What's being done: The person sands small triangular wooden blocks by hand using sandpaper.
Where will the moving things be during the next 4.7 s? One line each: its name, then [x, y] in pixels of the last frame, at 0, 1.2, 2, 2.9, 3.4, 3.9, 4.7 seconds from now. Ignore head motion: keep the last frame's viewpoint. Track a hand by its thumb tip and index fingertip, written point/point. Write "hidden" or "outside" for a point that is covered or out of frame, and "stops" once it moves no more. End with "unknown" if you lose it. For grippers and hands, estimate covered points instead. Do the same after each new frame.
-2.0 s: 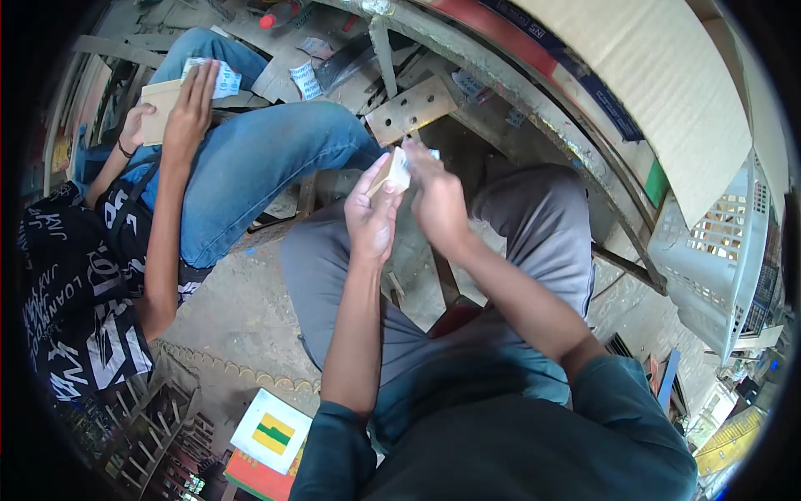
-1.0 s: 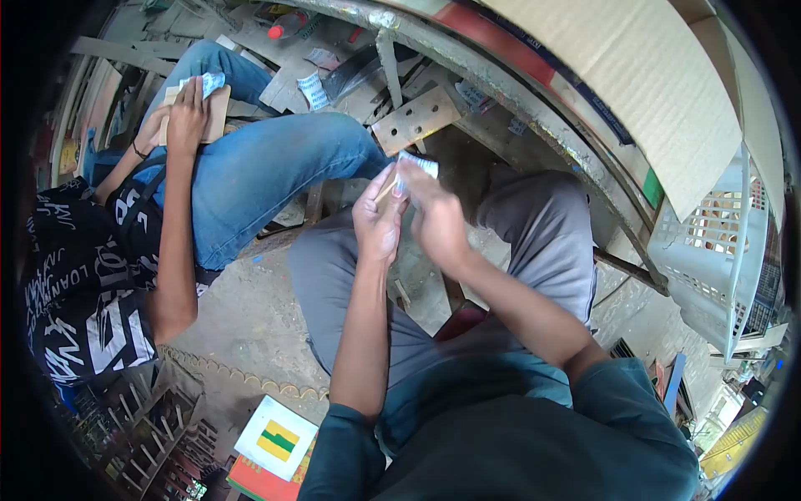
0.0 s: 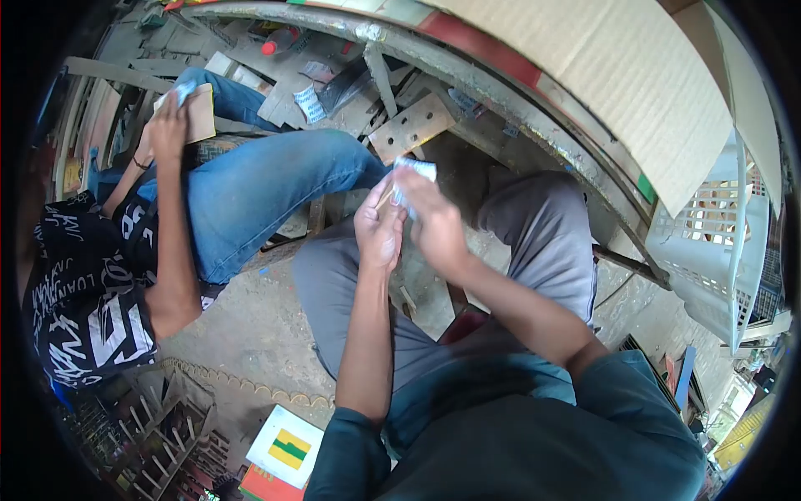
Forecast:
triangular wooden block: [387, 195] [403, 188] [401, 190] [409, 195] [397, 192] [395, 189] [403, 196]
purple sandpaper with blue-white backing: [416, 173] [442, 170] [420, 179] [428, 167] [437, 176] [417, 179] hidden
left hand: [398, 194]/[393, 172] [386, 185]/[395, 173] [394, 183]/[404, 170] [410, 195]/[410, 178] [410, 196]/[400, 172] [410, 192]/[397, 176] [424, 202]/[404, 191]
right hand: [419, 205]/[402, 175] [455, 176]/[445, 164] [429, 197]/[410, 166] [434, 185]/[433, 161] [435, 183]/[439, 168] [424, 200]/[404, 174] [430, 210]/[410, 184]

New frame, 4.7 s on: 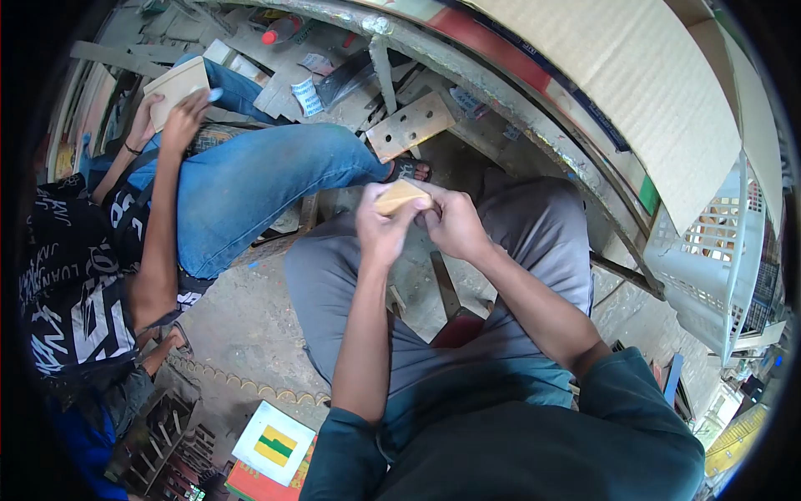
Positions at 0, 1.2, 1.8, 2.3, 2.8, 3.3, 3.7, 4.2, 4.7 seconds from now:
triangular wooden block: [402, 195] [402, 191] [384, 187] [375, 182] [380, 183] [409, 192] [421, 200] [423, 199] [429, 194]
purple sandpaper with blue-white backing: hidden hidden [430, 193] [458, 196] [450, 193] [447, 197] [459, 180] stops
left hand: [423, 203]/[402, 191] [412, 194]/[397, 185] [398, 186]/[383, 179] [368, 178]/[377, 163] [394, 189]/[374, 158] [417, 209]/[404, 175] [420, 215]/[418, 183] [418, 208]/[417, 182] [417, 209]/[426, 165]
right hand: [429, 211]/[409, 184] [437, 209]/[411, 181] [441, 209]/[415, 181] [454, 181]/[457, 166] [440, 181]/[429, 169] [427, 212]/[415, 168] [430, 187]/[430, 160] stops

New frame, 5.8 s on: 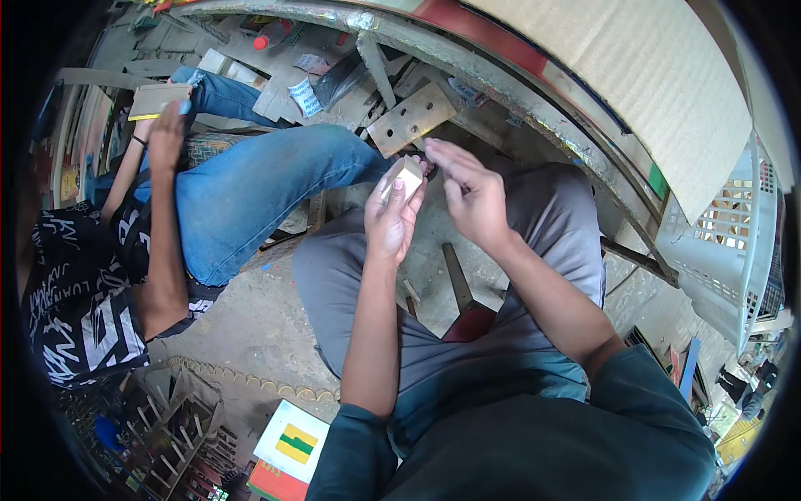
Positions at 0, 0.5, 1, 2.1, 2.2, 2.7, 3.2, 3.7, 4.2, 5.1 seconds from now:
triangular wooden block: [407, 179] [383, 184] [404, 186] [392, 181] [399, 179] [415, 187] [411, 193] [403, 190] [395, 188] [410, 184]
purple sandpaper with blue-white backing: [434, 165] [417, 181] [416, 171] [416, 163] [415, 162] [420, 162] [421, 167] [425, 171] [424, 185] [432, 165]
left hand: [401, 178]/[409, 160] [378, 178]/[381, 164] [406, 187]/[400, 170] [402, 179]/[397, 164] [396, 174]/[394, 162] [427, 189]/[417, 171] [417, 190]/[411, 174] [409, 188]/[402, 171] [407, 188]/[398, 171] [410, 187]/[406, 167]
right hand: [448, 181]/[432, 155] [420, 198]/[403, 167] [427, 189]/[422, 155] [432, 178]/[422, 157] [435, 180]/[421, 158] [440, 185]/[425, 157] [436, 190]/[423, 159] [431, 196]/[416, 165] [424, 202]/[417, 172] [428, 190]/[422, 154]

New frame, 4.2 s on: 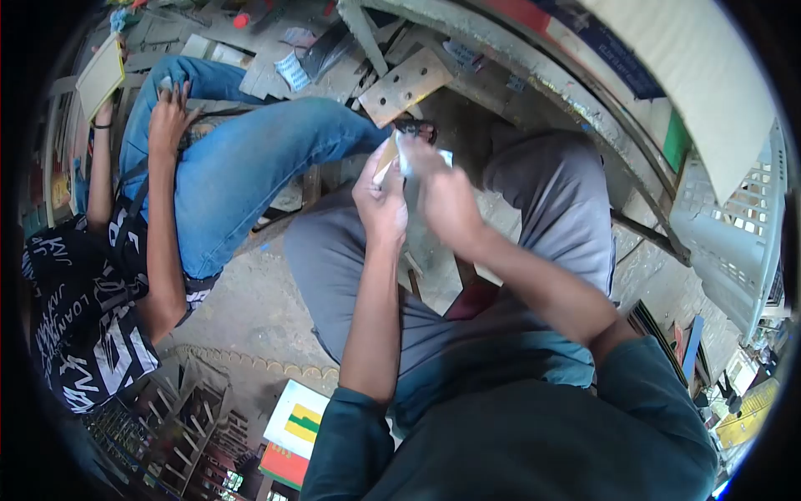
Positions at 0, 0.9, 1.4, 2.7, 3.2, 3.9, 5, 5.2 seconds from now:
triangular wooden block: [388, 159] [403, 154] [403, 151] [399, 152] [396, 153] [386, 160] [526, 324] [516, 416]
purple sandpaper with blue-white backing: [419, 154] [427, 132] [423, 130] [418, 134] [417, 131] [415, 155] [467, 132] [456, 148]
left hand: [401, 159]/[391, 141] [403, 158]/[399, 136] [402, 156]/[399, 136] [402, 157]/[394, 140] [402, 155]/[396, 140] [398, 152]/[390, 136] [504, 373]/[525, 269] [467, 420]/[549, 376]
right hand: [420, 173]/[411, 141] [424, 160]/[415, 121] [426, 152]/[416, 115] [435, 158]/[417, 124] [423, 162]/[415, 124] [415, 177]/[402, 142] [471, 142]/[471, 130] [461, 148]/[457, 134]

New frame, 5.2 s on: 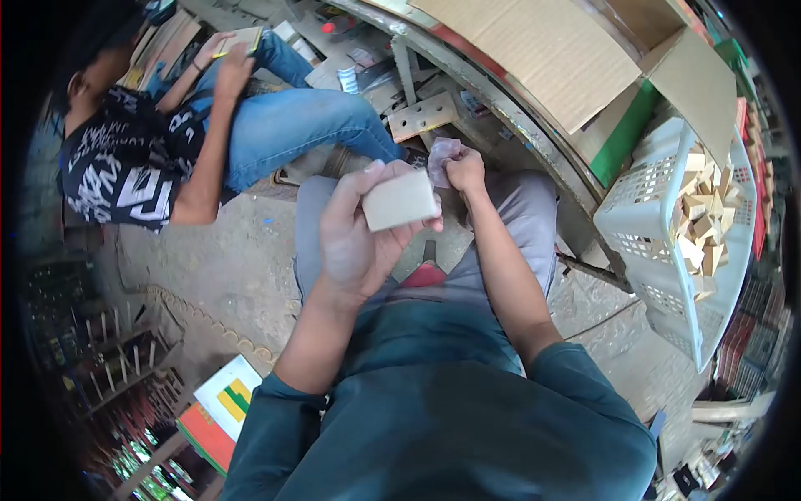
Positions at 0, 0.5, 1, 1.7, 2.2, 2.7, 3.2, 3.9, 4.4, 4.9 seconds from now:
triangular wooden block: [400, 200] [400, 241] [362, 234] [347, 256] [354, 238] [341, 218] [326, 207] [340, 205] [352, 195] [371, 183]
purple sandpaper with blue-white backing: [442, 160] [437, 156] [439, 152] [446, 145] [447, 145] [447, 145] [425, 154] [386, 181] [432, 138] [424, 171]
left hand: [370, 165]/[422, 175] [385, 243]/[415, 224] [326, 224]/[371, 218] [332, 235]/[372, 239] [352, 224]/[377, 220] [341, 222]/[361, 195] [300, 203]/[338, 182] [344, 207]/[346, 182] [344, 185]/[361, 171] [352, 166]/[386, 171]
right hand: [445, 160]/[446, 151] [440, 159]/[439, 150] [437, 152]/[436, 144] [446, 147]/[447, 139] [447, 146]/[445, 138] [447, 146]/[445, 138] [423, 145]/[420, 138] [399, 189]/[366, 177] [438, 143]/[434, 120] [414, 172]/[416, 155]

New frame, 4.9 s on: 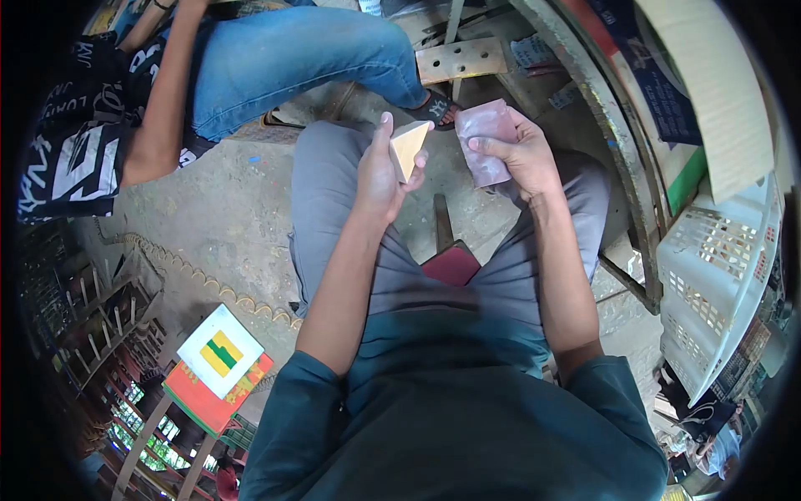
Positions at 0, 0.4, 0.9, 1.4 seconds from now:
triangular wooden block: [409, 147] [397, 113] [394, 111] [383, 130]
purple sandpaper with blue-white backing: [486, 143] [451, 107] [422, 109] [395, 119]
left hand: [385, 119]/[430, 131] [370, 94]/[415, 95] [362, 90]/[398, 92] [382, 117]/[395, 118]
right hand: [472, 142]/[476, 118] [450, 112]/[440, 93] [431, 133]/[411, 97] [400, 154]/[390, 121]

